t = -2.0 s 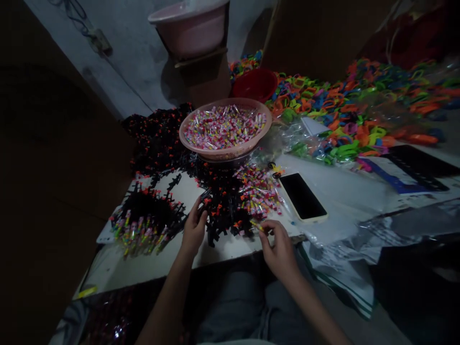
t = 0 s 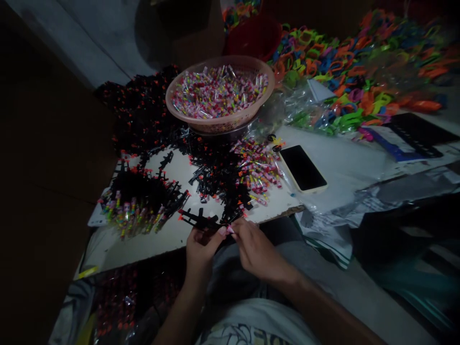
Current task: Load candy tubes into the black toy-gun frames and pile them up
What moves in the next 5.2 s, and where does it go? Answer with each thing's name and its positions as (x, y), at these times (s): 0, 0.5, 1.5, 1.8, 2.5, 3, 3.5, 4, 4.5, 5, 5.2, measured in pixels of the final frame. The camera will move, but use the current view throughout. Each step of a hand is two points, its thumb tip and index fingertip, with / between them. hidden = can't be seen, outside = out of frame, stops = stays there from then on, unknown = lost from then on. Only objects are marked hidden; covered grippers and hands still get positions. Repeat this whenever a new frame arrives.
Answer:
black toy-gun frame: (203, 222) (212, 220) (173, 196) (166, 195) hidden hidden hidden hidden hidden hidden hidden
black toy-gun frame: hidden hidden hidden hidden (204, 188) (198, 198) (220, 225) (219, 226) (205, 220) (205, 222) (212, 223)
candy tube with pink cap: hidden hidden hidden hidden (260, 201) (253, 210) (236, 236) (251, 232) (241, 231) stops
left hand: (224, 228)/(215, 225) (218, 220)/(221, 211) (179, 201)/(173, 195) (168, 194)/(160, 190) (205, 192)/(202, 181) (189, 201)/(185, 194) (214, 225)/(213, 213) (222, 221)/(215, 209) (230, 230)/(219, 220) (229, 230)/(225, 223) (231, 227)/(231, 223)
right hand: (236, 235)/(228, 236) (233, 230)/(234, 229) (286, 168)/(308, 157) (283, 166)/(305, 155) (263, 204)/(262, 198) (261, 212)/(261, 208) (234, 242)/(231, 237) (250, 232)/(251, 227) (242, 234)/(241, 229) (236, 236)/(235, 231) (238, 234)/(237, 233)

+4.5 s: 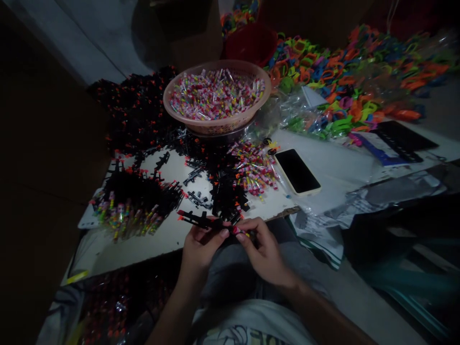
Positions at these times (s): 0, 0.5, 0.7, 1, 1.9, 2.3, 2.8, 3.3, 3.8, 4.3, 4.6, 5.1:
black toy-gun frame: hidden hidden hidden hidden (200, 203) (195, 203) (211, 229) (200, 227) (201, 228) (199, 229) (198, 231) (206, 231)
candy tube with pink cap: hidden hidden hidden hidden hidden (262, 193) (226, 248) (232, 238) (232, 226) (231, 231) stops
left hand: (229, 231)/(218, 221) (228, 231)/(223, 224) (230, 228)/(230, 224) (222, 223)/(222, 219) (194, 208)/(197, 199) (183, 213)/(180, 209) (207, 233)/(209, 222) (208, 226)/(203, 221) (219, 230)/(213, 222) (219, 231)/(212, 224) (219, 230)/(212, 225) (222, 230)/(218, 227)
right hand: (241, 236)/(240, 230) (235, 237)/(234, 232) (236, 236)/(236, 234) (229, 236)/(231, 230) (262, 196)/(263, 184) (262, 194)/(259, 188) (228, 240)/(226, 236) (231, 233)/(233, 231) (236, 230)/(233, 225) (234, 235)/(234, 238) (235, 238)/(229, 240) (229, 237)/(229, 237)

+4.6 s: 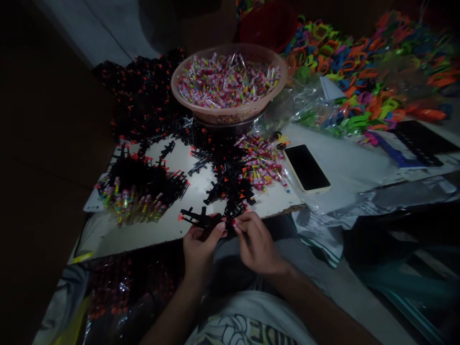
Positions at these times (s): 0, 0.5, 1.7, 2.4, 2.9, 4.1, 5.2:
black toy-gun frame: hidden hidden (210, 192) (219, 215) (213, 214) (201, 228) (203, 235)
candy tube with pink cap: hidden hidden (263, 186) (239, 220) (243, 217) (239, 232) (239, 237)
left hand: (224, 221)/(217, 216) (227, 221)/(222, 219) (209, 199)/(206, 197) (233, 229)/(224, 211) (228, 222)/(221, 211) (224, 231)/(213, 228) (229, 235)/(215, 235)
right hand: (240, 230)/(235, 232) (234, 229)/(233, 229) (265, 190)/(261, 186) (238, 221)/(231, 217) (243, 218)/(234, 211) (242, 238)/(240, 236) (243, 242)/(238, 241)

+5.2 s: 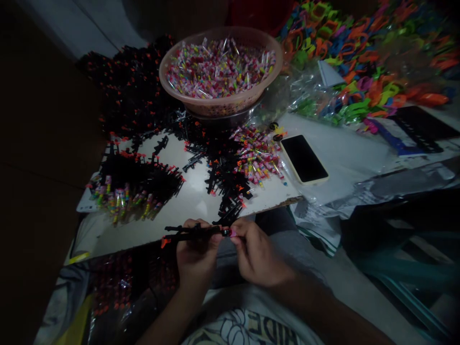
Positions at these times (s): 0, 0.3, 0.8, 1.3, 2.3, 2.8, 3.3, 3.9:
black toy-gun frame: (195, 233) (208, 228) (215, 232) (222, 232) (231, 248) (243, 249) (245, 248) (243, 261)
candy tube with pink cap: (234, 233) (239, 225) (246, 232) (250, 228) hidden hidden hidden hidden
small blue plastic tip: (284, 183) (284, 183) (284, 183) (284, 183) (279, 189) hidden hidden (249, 258)
left hand: (222, 231)/(208, 232) (225, 229)/(213, 223) (199, 228)/(199, 226) (212, 243)/(207, 230) (243, 250)/(240, 249) (255, 256)/(248, 254) (257, 267)/(256, 256) (251, 264)/(251, 268)
right hand: (237, 237)/(232, 237) (235, 231)/(236, 226) (244, 232)/(243, 234) (249, 230)/(249, 227) (277, 194)/(274, 192) (254, 243)/(246, 240) (252, 243)/(250, 244) (252, 262)/(254, 265)

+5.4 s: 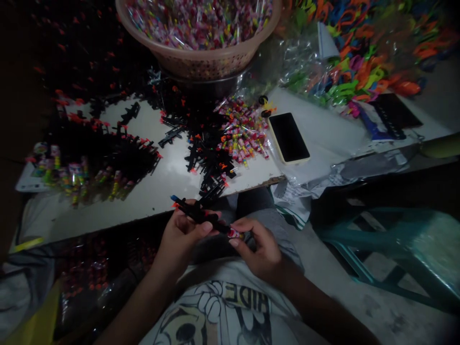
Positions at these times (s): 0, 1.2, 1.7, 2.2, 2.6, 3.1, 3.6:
black toy-gun frame: (201, 216) (196, 214) (203, 218) (212, 215) (212, 217) (210, 225) (215, 231)
candy tube with pink cap: (234, 234) (232, 227) (234, 222) (239, 217) (243, 219) (246, 221) (251, 228)
small blue plastic tip: (175, 198) (167, 202) (180, 207) (187, 211) (187, 213) hidden hidden
left hand: (213, 223)/(198, 208) (214, 220)/(200, 212) (219, 215)/(215, 210) (187, 217)/(185, 211) (188, 214)/(185, 214) (180, 240)/(188, 223) (187, 243)/(193, 231)
right hand: (233, 241)/(234, 231) (234, 230)/(233, 227) (229, 222)/(231, 224) (236, 219)/(239, 218) (235, 222)/(241, 218) (242, 225)/(242, 217) (247, 231)/(244, 226)

